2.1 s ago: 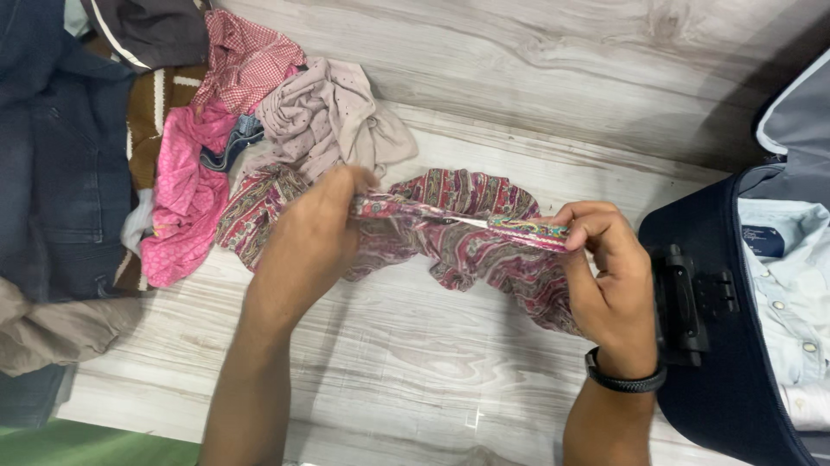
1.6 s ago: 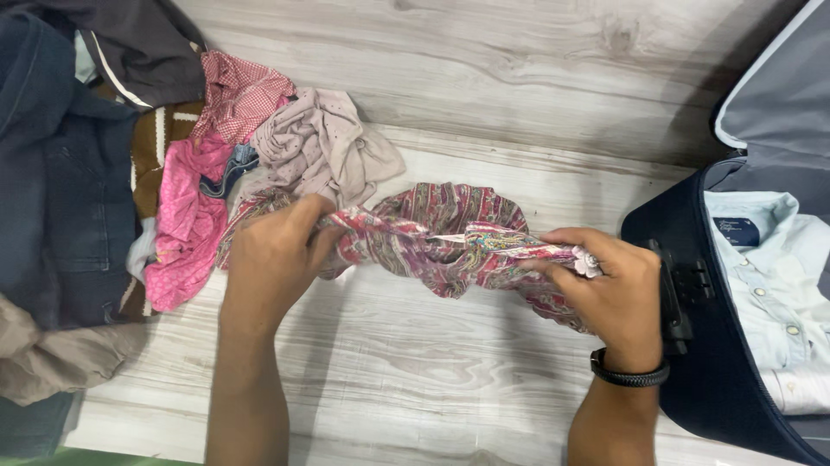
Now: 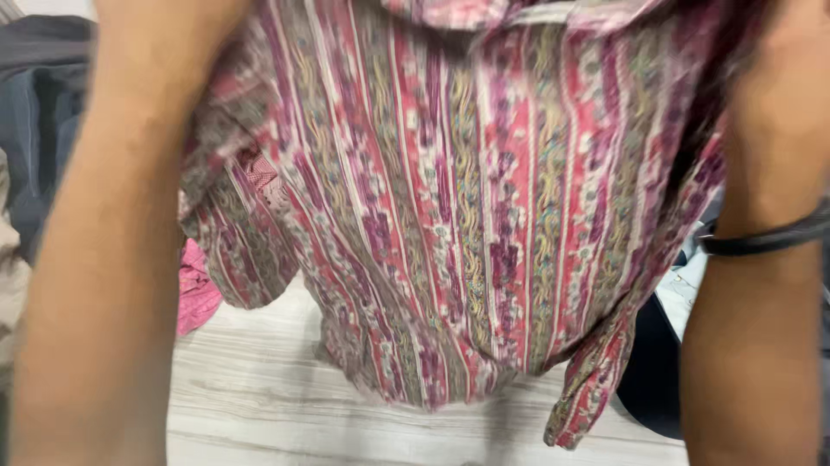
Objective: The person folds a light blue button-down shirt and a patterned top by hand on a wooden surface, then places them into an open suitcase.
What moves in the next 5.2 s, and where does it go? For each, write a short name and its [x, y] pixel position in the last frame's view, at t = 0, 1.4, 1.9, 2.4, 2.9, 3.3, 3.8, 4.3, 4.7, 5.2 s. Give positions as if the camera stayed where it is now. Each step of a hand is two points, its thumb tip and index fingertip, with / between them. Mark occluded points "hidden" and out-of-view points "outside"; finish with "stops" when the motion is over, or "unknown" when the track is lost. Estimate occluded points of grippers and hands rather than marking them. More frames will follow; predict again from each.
pink striped patterned top: [460, 207] [434, 278] [437, 294] [437, 306] [438, 297] [441, 315] [429, 313] [437, 314] [431, 309] [434, 320]
left hand: [285, 24]/[263, 12] [366, 305]/[341, 277] [331, 336]/[331, 344] [322, 394]/[309, 401] [386, 358]/[370, 333] [395, 376]/[379, 324] [399, 402]/[373, 349] [434, 340]/[419, 298] [409, 303]/[399, 284] [359, 288]/[353, 269]

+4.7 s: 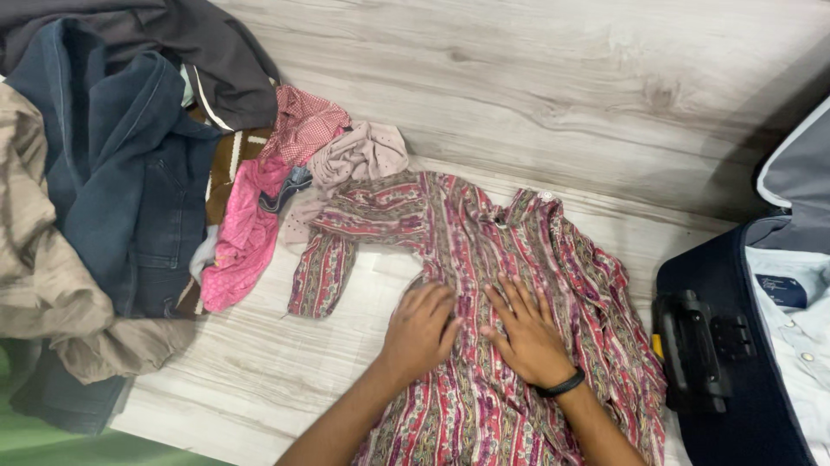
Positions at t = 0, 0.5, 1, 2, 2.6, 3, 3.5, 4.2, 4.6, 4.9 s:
pink striped patterned top: [486, 330] [489, 343] [490, 346] [498, 354] [491, 360] [449, 347] [399, 352] [380, 344] [384, 347] [388, 356]
left hand: [463, 322]/[454, 298] [411, 299]/[406, 277] [308, 290]/[296, 283] [238, 286]/[210, 261] [189, 277]/[188, 278] [297, 254]/[253, 226] [345, 328]/[321, 281] [442, 242]/[439, 229] [435, 228]/[427, 227] [475, 256]/[465, 247]
right hand: [484, 327]/[489, 284] [455, 319]/[462, 278] [453, 324]/[460, 282] [458, 326]/[465, 285] [443, 322]/[452, 277] [336, 321]/[344, 273] [548, 357]/[549, 338] [582, 363]/[583, 355] [607, 321]/[614, 306] [486, 274]/[492, 247]

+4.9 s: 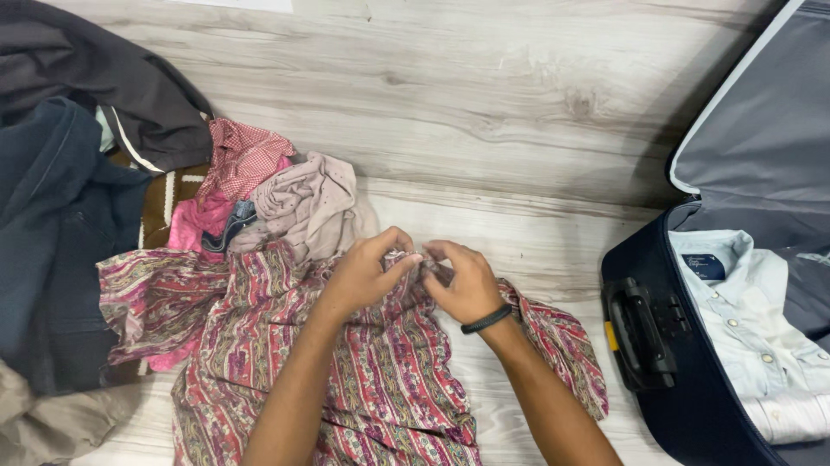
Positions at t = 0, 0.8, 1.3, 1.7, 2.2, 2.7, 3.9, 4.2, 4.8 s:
pink striped patterned top: [340, 369] [323, 354] [332, 346] [337, 345] [333, 353] [359, 354] [416, 348] [416, 328] [410, 338]
left hand: [416, 257]/[406, 250] [336, 206]/[323, 206] [297, 200]/[287, 200] [303, 211]/[293, 209] [399, 243]/[399, 218] [465, 342]/[464, 301] [343, 246]/[343, 227] [306, 196]/[300, 192] [199, 317]/[187, 308]
right hand: [430, 274]/[432, 246] [556, 295]/[559, 275] [684, 290]/[681, 282] [608, 222]/[611, 213] [491, 263]/[497, 232] [507, 280]/[515, 257] [447, 226]/[434, 201] [465, 200]/[465, 191] [420, 342]/[409, 297]

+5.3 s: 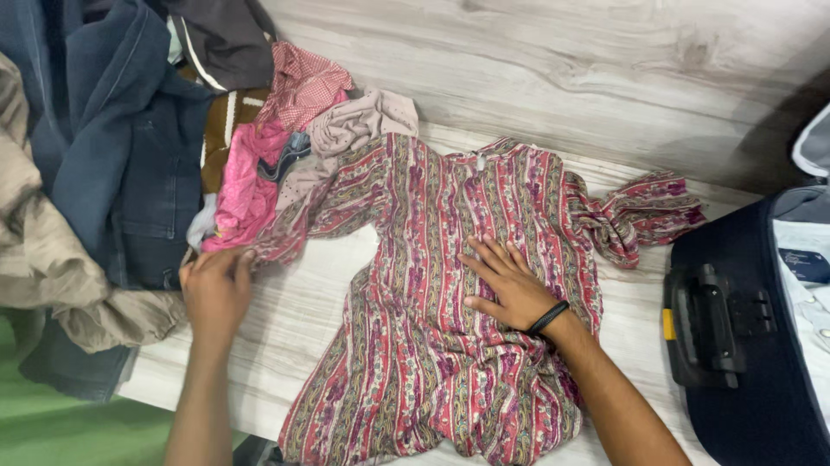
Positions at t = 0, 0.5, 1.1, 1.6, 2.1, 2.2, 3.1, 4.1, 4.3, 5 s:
pink striped patterned top: [454, 304] [457, 304] [463, 304] [475, 301] [435, 304] [432, 305] [437, 310] [424, 311] [432, 305] [471, 188]
left hand: [247, 255]/[245, 251] [216, 239]/[233, 231] [411, 270]/[412, 250] [405, 277]/[395, 237] [337, 263]/[330, 228] [328, 261]/[326, 229] [380, 246]/[408, 239] [331, 275]/[334, 249] [357, 220]/[347, 189] [390, 81]/[379, 77]
right hand: [466, 303]/[463, 255] [462, 302]/[462, 256] [547, 265]/[499, 260] [579, 306]/[581, 280] [628, 232]/[645, 205] [641, 217]/[649, 191] [461, 287]/[450, 215] [515, 266]/[512, 258] [510, 207]/[521, 182] [628, 78]/[632, 63]

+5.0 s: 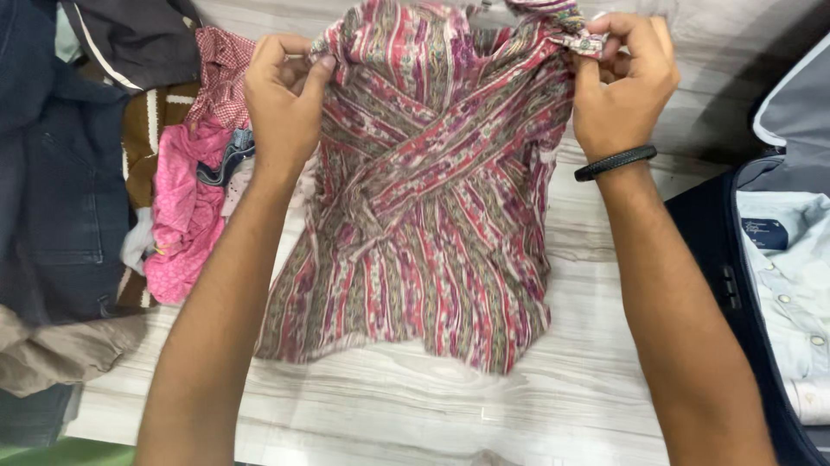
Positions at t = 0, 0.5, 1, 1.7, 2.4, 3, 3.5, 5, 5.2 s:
pink striped patterned top: [428, 181] [432, 250] [428, 257] [430, 298] [418, 257] [437, 269] [447, 279] [451, 346] [451, 344]
left hand: [328, 67]/[315, 62] [328, 318]/[328, 307] [373, 278]/[360, 232] [328, 228]/[336, 234] [287, 245]/[267, 207] [332, 318]/[330, 298] [370, 368]/[341, 320] [386, 348]/[370, 304] [391, 349]/[373, 284]
right hand: [580, 52]/[584, 36] [529, 307]/[530, 296] [491, 308]/[500, 297] [519, 211]/[533, 224] [552, 218]/[573, 206] [534, 353]/[537, 322] [580, 364]/[581, 331] [553, 339]/[556, 299] [530, 328]/[535, 284]

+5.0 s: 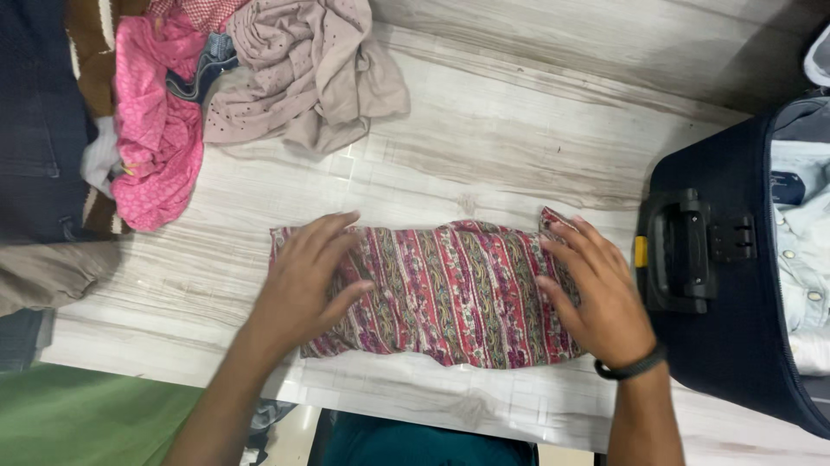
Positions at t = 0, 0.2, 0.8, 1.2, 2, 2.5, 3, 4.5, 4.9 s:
pink striped patterned top: [434, 293] [434, 291] [457, 290] [466, 204] [451, 238] [455, 234] [463, 234] [485, 251] [491, 261]
left hand: [366, 291]/[350, 245] [372, 292]/[356, 224] [314, 279]/[310, 246] [295, 243]/[317, 209] [339, 227]/[332, 213] [324, 216]/[293, 190] [355, 233]/[331, 225] [438, 304]/[406, 235] [459, 267]/[441, 226]
right hand: [540, 291]/[547, 250] [518, 279]/[527, 234] [583, 291]/[586, 261] [631, 249]/[615, 229] [563, 247]/[575, 234] [516, 243]/[524, 232] [517, 251]/[532, 232] [483, 293]/[494, 251] [550, 264]/[559, 238]

